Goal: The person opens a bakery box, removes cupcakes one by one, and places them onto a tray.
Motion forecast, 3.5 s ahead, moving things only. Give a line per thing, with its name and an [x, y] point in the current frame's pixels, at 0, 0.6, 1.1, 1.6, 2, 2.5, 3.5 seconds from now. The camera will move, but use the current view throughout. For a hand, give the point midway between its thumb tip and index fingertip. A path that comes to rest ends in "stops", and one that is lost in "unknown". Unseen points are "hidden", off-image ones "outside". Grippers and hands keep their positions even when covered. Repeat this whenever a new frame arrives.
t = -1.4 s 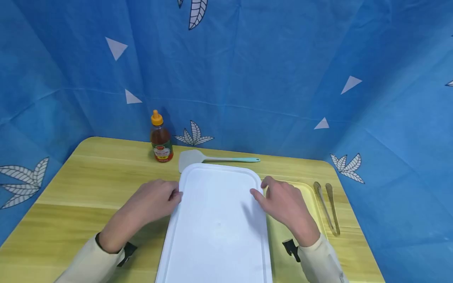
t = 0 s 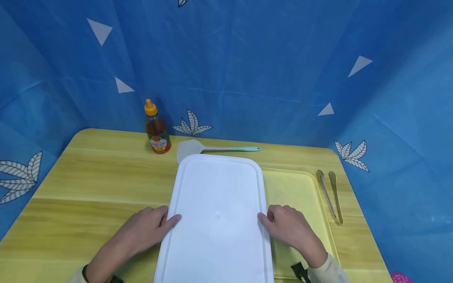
white plastic box lid: [218, 215] [218, 217] [211, 214] [191, 211] [170, 209] [139, 206] [87, 211]
left hand: [175, 220] [175, 220] [165, 220] [144, 215] [123, 213] [90, 207] [44, 204]
right hand: [267, 218] [269, 218] [263, 215] [247, 209] [227, 207] [198, 200] [153, 197]

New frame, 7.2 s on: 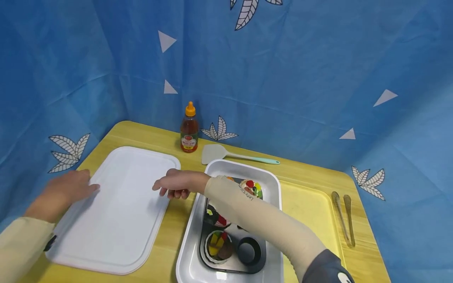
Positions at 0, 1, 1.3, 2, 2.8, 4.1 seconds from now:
left hand: [96, 186] [181, 183] [197, 190] [202, 195] stops
right hand: [161, 192] [222, 179] [237, 192] [235, 225] [226, 245] [219, 244]

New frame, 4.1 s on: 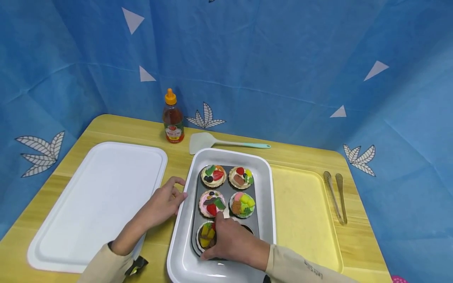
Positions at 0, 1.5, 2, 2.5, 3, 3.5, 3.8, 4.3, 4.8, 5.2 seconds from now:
chocolate cupcake with yellow fruit: [210, 236] [214, 233] [228, 216] [266, 183] [292, 166] [292, 168] [290, 170] stops
right hand: [210, 235] [214, 235] [228, 220] [264, 187] [289, 173] [289, 174] [286, 177] [285, 177] [284, 177] [293, 168]

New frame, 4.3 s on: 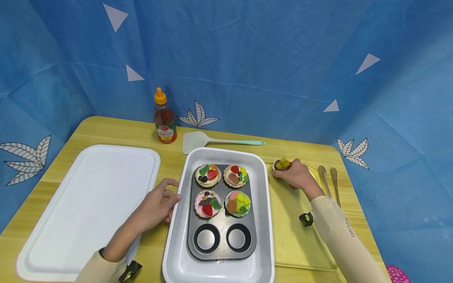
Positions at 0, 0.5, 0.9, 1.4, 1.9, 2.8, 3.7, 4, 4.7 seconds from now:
right hand: [280, 174] [280, 174] [288, 164] [291, 154] [272, 159] [239, 191] [236, 203] [236, 203] [239, 201]

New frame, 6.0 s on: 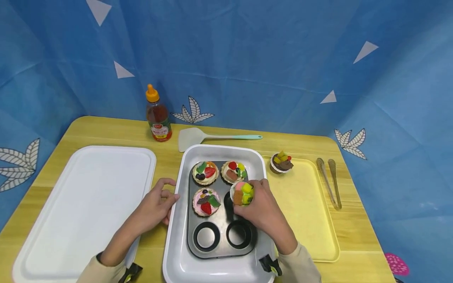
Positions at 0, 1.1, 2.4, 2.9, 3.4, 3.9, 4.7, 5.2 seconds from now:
green cupcake with yellow and pink toppings: [243, 193] [307, 159] [305, 161] stops
right hand: [243, 193] [302, 162] [305, 161] [305, 163] [303, 164] [303, 162] [308, 156] [283, 153]

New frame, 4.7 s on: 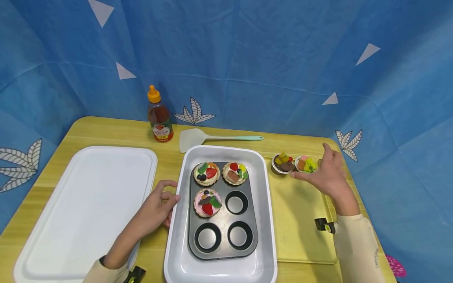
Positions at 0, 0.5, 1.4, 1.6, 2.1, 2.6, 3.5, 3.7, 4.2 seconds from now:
right hand: [308, 157] [284, 154] [217, 191] [212, 196] [206, 198] [207, 202] stops

